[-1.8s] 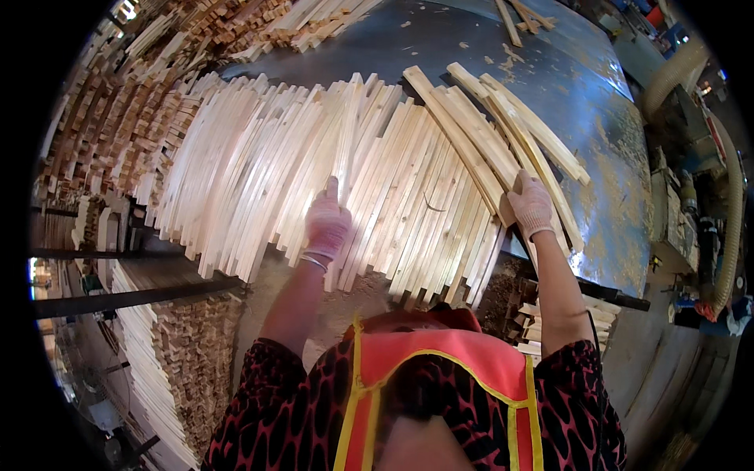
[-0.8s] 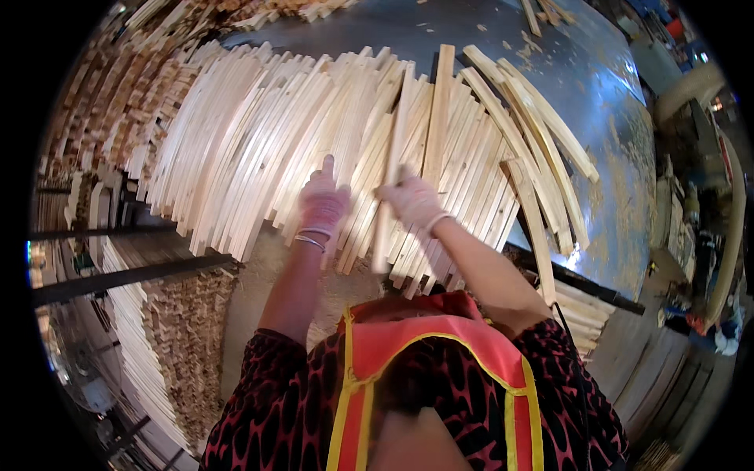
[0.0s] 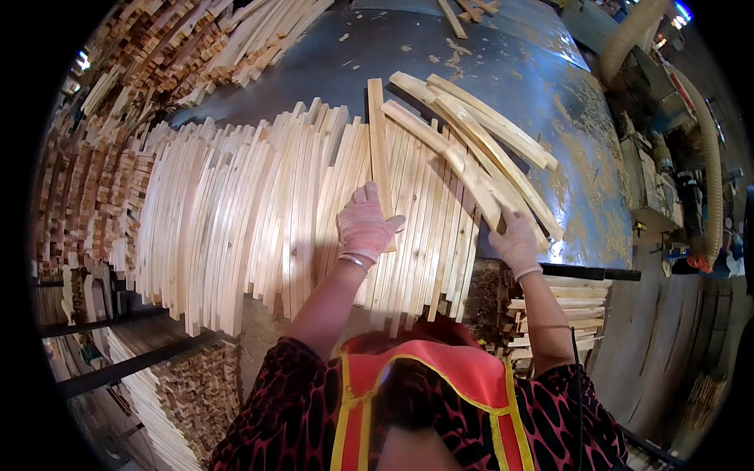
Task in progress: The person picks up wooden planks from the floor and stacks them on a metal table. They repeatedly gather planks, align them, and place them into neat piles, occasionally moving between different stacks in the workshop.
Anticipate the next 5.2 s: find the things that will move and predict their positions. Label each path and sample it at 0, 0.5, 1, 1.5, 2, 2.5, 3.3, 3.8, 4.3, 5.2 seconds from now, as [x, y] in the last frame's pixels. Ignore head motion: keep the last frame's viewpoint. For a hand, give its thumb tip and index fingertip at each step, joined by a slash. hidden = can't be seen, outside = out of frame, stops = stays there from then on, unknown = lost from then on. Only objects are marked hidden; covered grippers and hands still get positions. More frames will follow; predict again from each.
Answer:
tan wooden plank: [381, 159] [345, 214] [309, 223] hidden hidden hidden hidden hidden hidden hidden
pale wooden plank: [459, 162] [423, 155] [329, 247] [343, 221] hidden hidden hidden hidden hidden hidden
pale wooden plank: [504, 159] [504, 159] [504, 159] [504, 159] [474, 129] [383, 205] [377, 196] [350, 160] [297, 226] hidden
pale wooden plank: hidden hidden [447, 138] [447, 138] [447, 138] [447, 138] [447, 138] [447, 138] [448, 121] [343, 203]
left hand: [394, 218]/[366, 186] [347, 268]/[340, 248] [321, 254]/[294, 236] [327, 240]/[308, 217] [361, 233]/[351, 212] [362, 267]/[335, 233] [349, 230]/[320, 222] [377, 245]/[357, 235] [278, 285]/[266, 264] [350, 257]/[320, 230]
right hand: [494, 229]/[505, 211] [456, 184]/[460, 154] [325, 246]/[347, 247] [376, 219]/[376, 202] [503, 186]/[514, 166] [384, 223]/[411, 187] [378, 220]/[384, 194] [398, 216]/[394, 193] [497, 190]/[505, 162] [427, 195]/[432, 188]

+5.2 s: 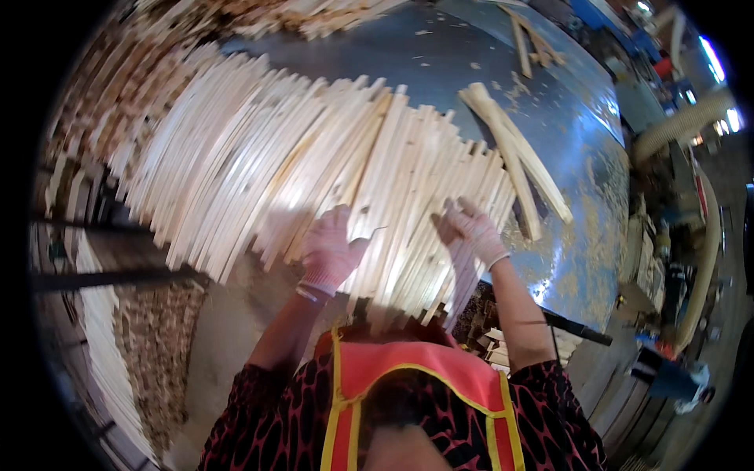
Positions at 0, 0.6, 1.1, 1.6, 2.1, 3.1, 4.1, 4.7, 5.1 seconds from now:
pair of pale wooden planks: [509, 159] [517, 135] [446, 196] [419, 198] hidden hidden hidden hidden hidden
pale wooden plank: [536, 165] [536, 165] [536, 165] [536, 165] [524, 175] hidden hidden hidden hidden
bunch of smooth wooden planks: hidden hidden hidden hidden [408, 194] [526, 72] [391, 210] hidden hidden
left hand: [366, 242]/[345, 207] [404, 257]/[393, 220] [364, 224]/[342, 202] [411, 254]/[398, 213] [413, 258]/[394, 218] [448, 80]/[419, 29] [371, 190]/[354, 177] [481, 329]/[493, 324] [503, 362]/[518, 354]
right hand: [455, 209]/[459, 204] [530, 187]/[538, 161] [421, 277]/[431, 240] [493, 196]/[503, 184] [524, 202]/[523, 193] [507, 125]/[531, 104] [410, 242]/[424, 231] [512, 349]/[513, 347] [503, 392]/[501, 393]

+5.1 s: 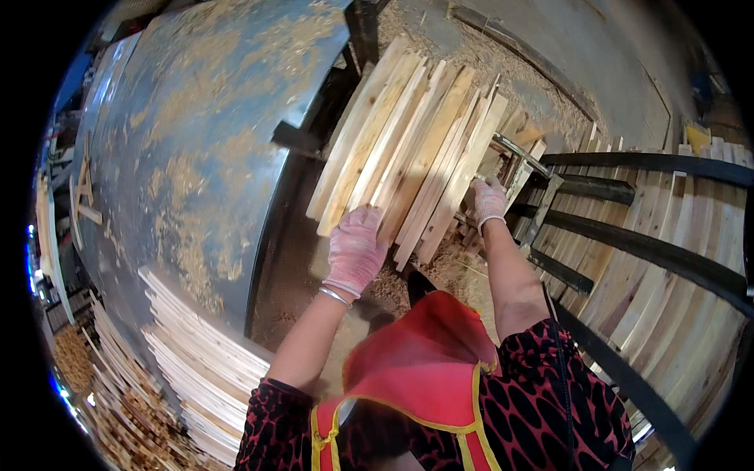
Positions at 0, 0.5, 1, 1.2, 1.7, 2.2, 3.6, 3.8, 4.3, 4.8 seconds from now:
bundle of uneven wooden planks: [454, 171] [455, 158] [452, 172] [465, 177] [488, 180] [478, 170] [467, 178] [466, 177] [463, 172] [459, 171]
left hand: [383, 242]/[375, 210] [421, 211]/[406, 195] [430, 207]/[424, 181] [440, 216]/[433, 191] [454, 216]/[448, 196] [442, 212]/[439, 184] [428, 190]/[421, 163] [407, 183]/[409, 158] [401, 177]/[398, 164] [377, 162]/[371, 132]
right hand: [473, 183]/[479, 180] [434, 180]/[463, 170] [446, 183]/[457, 177] [457, 187]/[469, 183] [465, 194]/[506, 184] [459, 188]/[497, 177] [468, 194]/[502, 181] stops

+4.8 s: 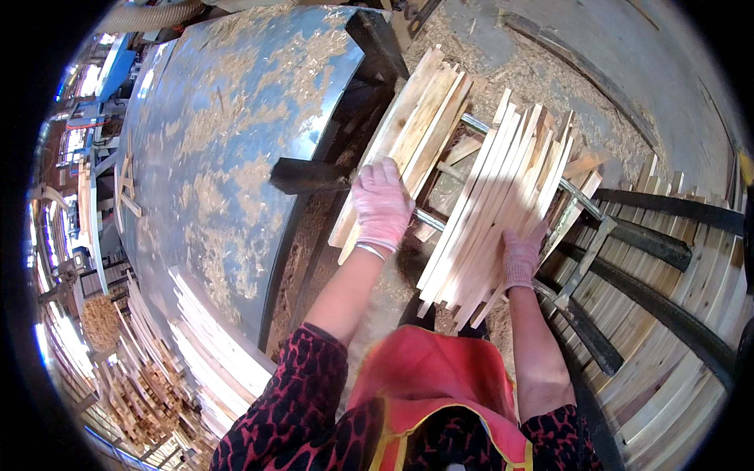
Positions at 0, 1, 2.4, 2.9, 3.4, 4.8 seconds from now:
bundle of uneven wooden planks: [501, 206] [501, 212] [493, 210] [492, 210] [462, 197] [457, 196]
left hand: [406, 194]/[399, 160] [451, 225]/[437, 192] [436, 230]/[433, 205] [430, 221]/[433, 205] [392, 175]/[384, 150] [405, 175]/[387, 149]
right hand: [506, 232]/[546, 221] [507, 232]/[548, 220] [509, 233]/[550, 222] [511, 231]/[550, 223] [479, 222]/[518, 206] [508, 228]/[522, 216]

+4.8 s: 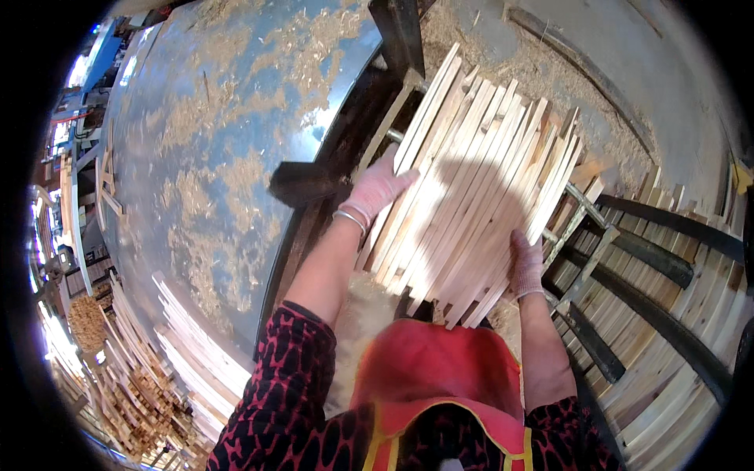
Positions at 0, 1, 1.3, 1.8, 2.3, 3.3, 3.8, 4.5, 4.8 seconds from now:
bundle of uneven wooden planks: [465, 198] [465, 197] [472, 193] [481, 203] [573, 334] outside outside outside outside
left hand: [414, 173]/[394, 143] [418, 179]/[407, 145] [415, 175]/[397, 152] [418, 206]/[412, 174] [325, 414]/[304, 323] outside outside outside outside
right hand: [514, 233]/[527, 220] [514, 233]/[525, 221] [511, 234]/[523, 222] [524, 252]/[527, 236] [537, 435]/[596, 381] outside outside outside outside

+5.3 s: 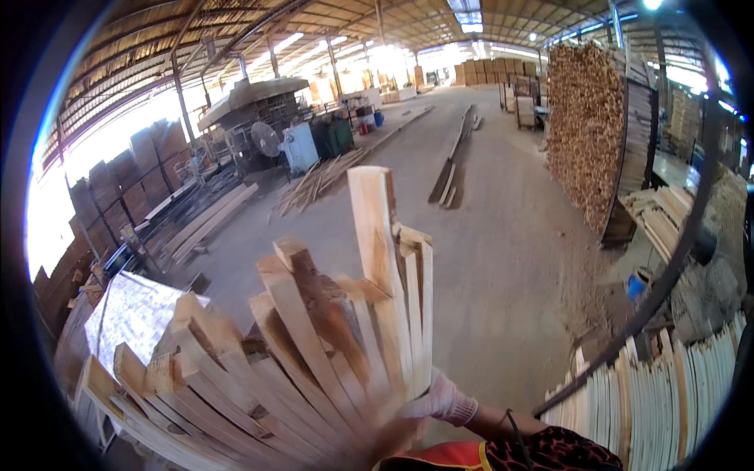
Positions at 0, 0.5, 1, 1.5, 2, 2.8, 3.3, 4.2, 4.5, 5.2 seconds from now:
bundle of uneven wooden planks: [295, 383] [395, 207] [417, 157] [451, 131] [459, 119] [474, 107] [479, 103] [494, 99] [503, 98] [522, 95]
left hand: [301, 445]/[266, 419] [357, 245]/[343, 232] [399, 174]/[386, 170] [436, 137]/[430, 136] [448, 124]/[442, 123] [465, 111]/[458, 110] [473, 106]/[469, 104] [488, 100]/[484, 100] [495, 99]/[492, 98] [514, 95]/[512, 93]
right hand: [402, 414]/[394, 366] [438, 234]/[442, 224] [448, 169]/[451, 167] [470, 142]/[476, 141] [476, 126]/[478, 126] [486, 111]/[488, 113] [491, 109]/[493, 108] [502, 103]/[503, 103] [509, 102]/[511, 102] [524, 100]/[527, 100]

